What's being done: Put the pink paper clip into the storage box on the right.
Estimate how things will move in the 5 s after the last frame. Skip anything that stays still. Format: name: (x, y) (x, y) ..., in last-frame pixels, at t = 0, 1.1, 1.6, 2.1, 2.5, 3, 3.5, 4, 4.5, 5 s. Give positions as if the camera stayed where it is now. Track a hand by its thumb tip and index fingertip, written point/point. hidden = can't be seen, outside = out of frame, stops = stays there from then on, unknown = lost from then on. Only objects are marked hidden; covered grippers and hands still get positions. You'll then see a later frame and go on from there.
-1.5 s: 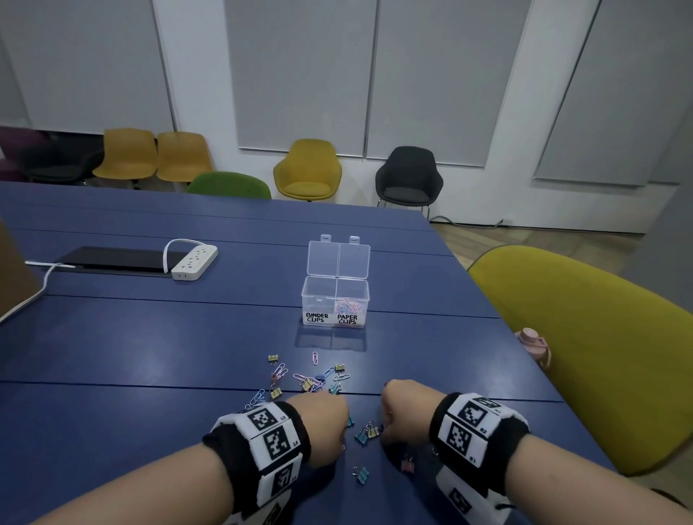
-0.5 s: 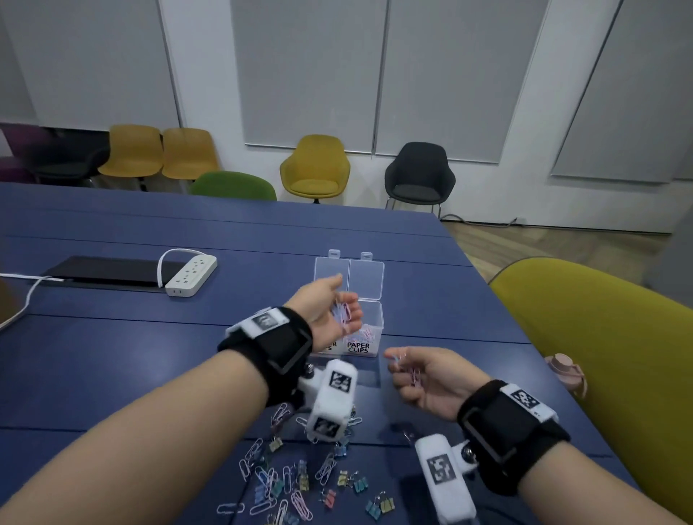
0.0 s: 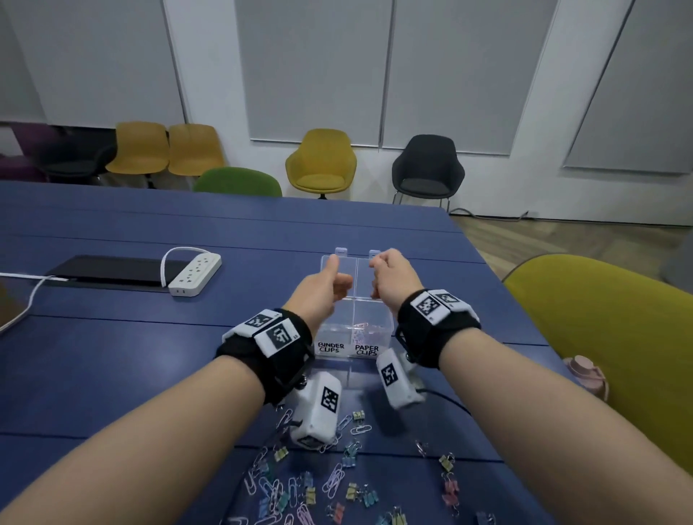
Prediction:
bunch of pink and white paper clips: hidden hidden hidden (223, 468) (223, 465) (223, 461) (222, 456) (209, 460) hidden hidden
bunch of pink paper clips: hidden hidden hidden (366, 416) (368, 422) (371, 430) (373, 438) hidden hidden hidden
left hand: (334, 255)/(356, 279) outside outside (251, 453)/(235, 461) (273, 514)/(256, 502) (261, 505)/(239, 518) (236, 442)/(238, 450) (225, 446)/(220, 439) (292, 517)/(262, 518) (271, 524)/outside
right hand: (376, 261)/(371, 267) (337, 474)/(324, 474) (342, 473)/(330, 478) (356, 413)/(352, 402) (307, 492)/(321, 500) (316, 507)/(334, 505) (354, 415)/(360, 411) (280, 478)/(282, 480) (307, 436)/(323, 455) (291, 480)/(283, 476)

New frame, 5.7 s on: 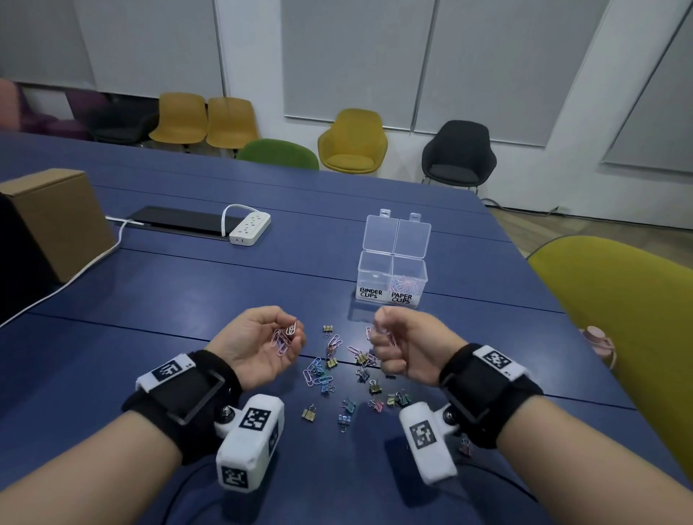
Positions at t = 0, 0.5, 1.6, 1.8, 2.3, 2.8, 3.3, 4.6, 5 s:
left hand: (296, 324)/(295, 323) (307, 361)/(309, 354) (314, 379)/(314, 351) (316, 378)/(314, 354) (311, 367)/(311, 354) (301, 371)/(290, 369) (305, 360)/(294, 367) (337, 349)/(330, 338) (338, 344)/(326, 343)
right hand: (376, 331)/(386, 330) (339, 359)/(329, 365) (344, 351)/(345, 349) (332, 360)/(325, 359) (324, 370)/(322, 360) (317, 367)/(319, 360) (317, 380)/(326, 372) (371, 356)/(366, 350) (375, 358)/(377, 357)

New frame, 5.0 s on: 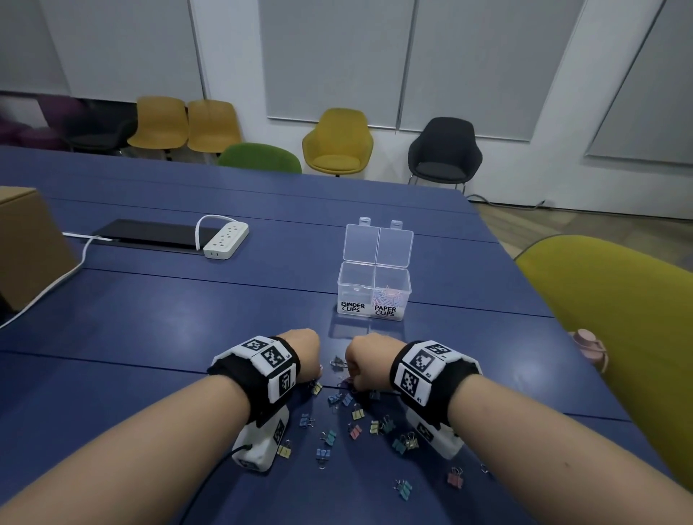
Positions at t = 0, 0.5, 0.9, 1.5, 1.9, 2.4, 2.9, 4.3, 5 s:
bunch of pink and white paper clips: hidden (298, 338) (322, 337) (394, 259) hidden hidden hidden hidden hidden
bunch of pink paper clips: hidden (409, 331) (424, 340) hidden hidden hidden hidden hidden hidden
left hand: (318, 365)/(305, 365) (316, 324)/(311, 330) (333, 325)/(341, 324) (394, 221)/(408, 244) (367, 272)/(369, 272) (344, 346)/(358, 344) (353, 351)/(350, 349) (309, 395)/(306, 393) (306, 390)/(307, 396)
right hand: (357, 380)/(360, 378) (391, 323)/(401, 320) (400, 317)/(412, 331) (416, 252)/(410, 260) (399, 238)/(392, 248) (379, 369)/(358, 360) (373, 366)/(373, 368) (362, 385)/(356, 384) (363, 362)/(370, 362)

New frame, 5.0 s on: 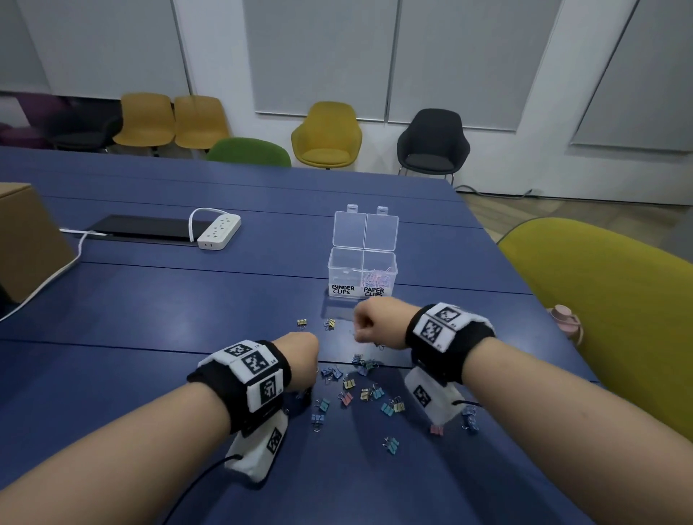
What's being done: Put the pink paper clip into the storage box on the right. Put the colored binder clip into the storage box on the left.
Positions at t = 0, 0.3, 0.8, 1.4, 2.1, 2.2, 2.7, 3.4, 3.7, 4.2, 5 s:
few pink paper clips: hidden (304, 327) (364, 260) hidden hidden hidden hidden hidden hidden hidden hidden
single pink paper clip: hidden (413, 322) (410, 340) (407, 362) (394, 357) hidden hidden hidden hidden hidden hidden
left hand: (301, 365)/(301, 368) (294, 340)/(303, 341) (360, 254)/(362, 252) (327, 270)/(332, 271) (305, 331)/(306, 311) (305, 330)/(305, 312) (321, 329)/(306, 322) (318, 351)/(319, 338) (341, 351)/(343, 314) (346, 340)/(345, 329) (330, 354)/(328, 352)
right hand: (353, 337)/(359, 337) (414, 330)/(421, 327) (400, 281)/(397, 278) (425, 268)/(416, 271) (404, 350)/(399, 353) (391, 326)/(390, 326) (406, 274)/(404, 276) (447, 391)/(441, 352) (413, 370)/(409, 344) (409, 366)/(408, 353) (405, 367)/(408, 364)

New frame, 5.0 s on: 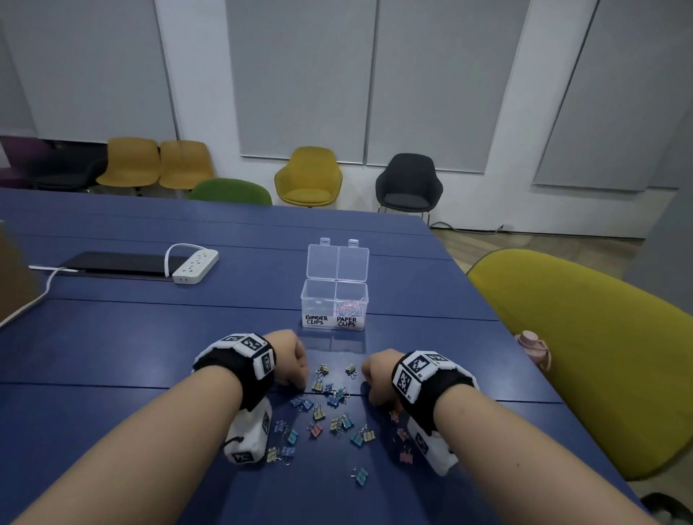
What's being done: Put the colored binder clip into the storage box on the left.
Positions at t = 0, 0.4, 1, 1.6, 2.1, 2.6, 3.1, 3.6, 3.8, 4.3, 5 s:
small bunch of colored binder clips: hidden (403, 377) hidden hidden hidden hidden (333, 273) hidden hidden hidden hidden
left hand: (301, 383)/(299, 381) (270, 315)/(271, 320) (273, 381)/(249, 387) (300, 452)/(277, 433) (260, 406)/(269, 419) (303, 280)/(307, 274) (302, 277)/(305, 277) (324, 375)/(334, 354) (328, 383)/(333, 367) (304, 382)/(307, 379) (293, 390)/(297, 386)
right hand: (377, 396)/(380, 393) (391, 375)/(394, 370) (392, 361)/(399, 382) (388, 467)/(400, 447) (392, 428)/(395, 423) (381, 336)/(378, 327) (336, 269)/(333, 262) (354, 341)/(345, 339) (350, 386)/(342, 366) (334, 399)/(330, 382) (364, 389)/(356, 383)

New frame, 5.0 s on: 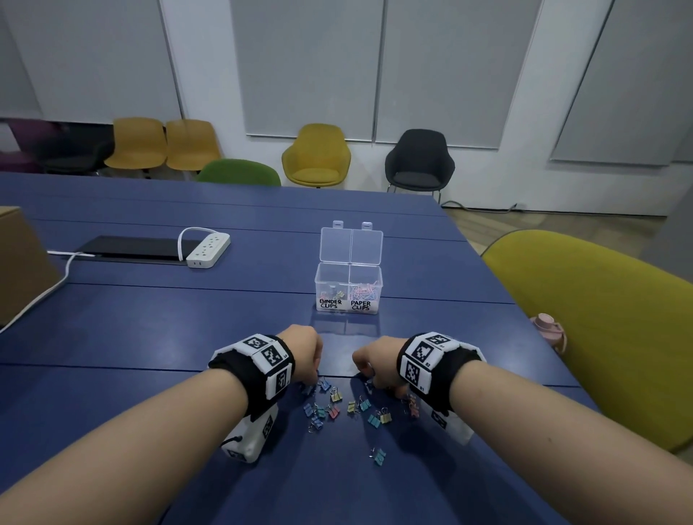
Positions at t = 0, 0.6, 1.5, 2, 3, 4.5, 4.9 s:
bunch of blue binder clips: hidden hidden hidden hidden (321, 389) (285, 364) hidden
bunch of teal and yellow binder clips: hidden (378, 419) (378, 419) (378, 419) (363, 408) (402, 367) (396, 388)
left hand: (310, 374)/(314, 370) (283, 319)/(287, 319) (329, 258)/(328, 245) (313, 353)/(319, 342) (325, 404)/(322, 376) (286, 349)/(298, 353) (316, 375)/(311, 385)
right hand: (381, 373)/(372, 367) (393, 331)/(386, 334) (346, 250)/(342, 246) (375, 323)/(376, 318) (373, 414)/(369, 395) (403, 353)/(396, 355) (384, 380)/(379, 384)

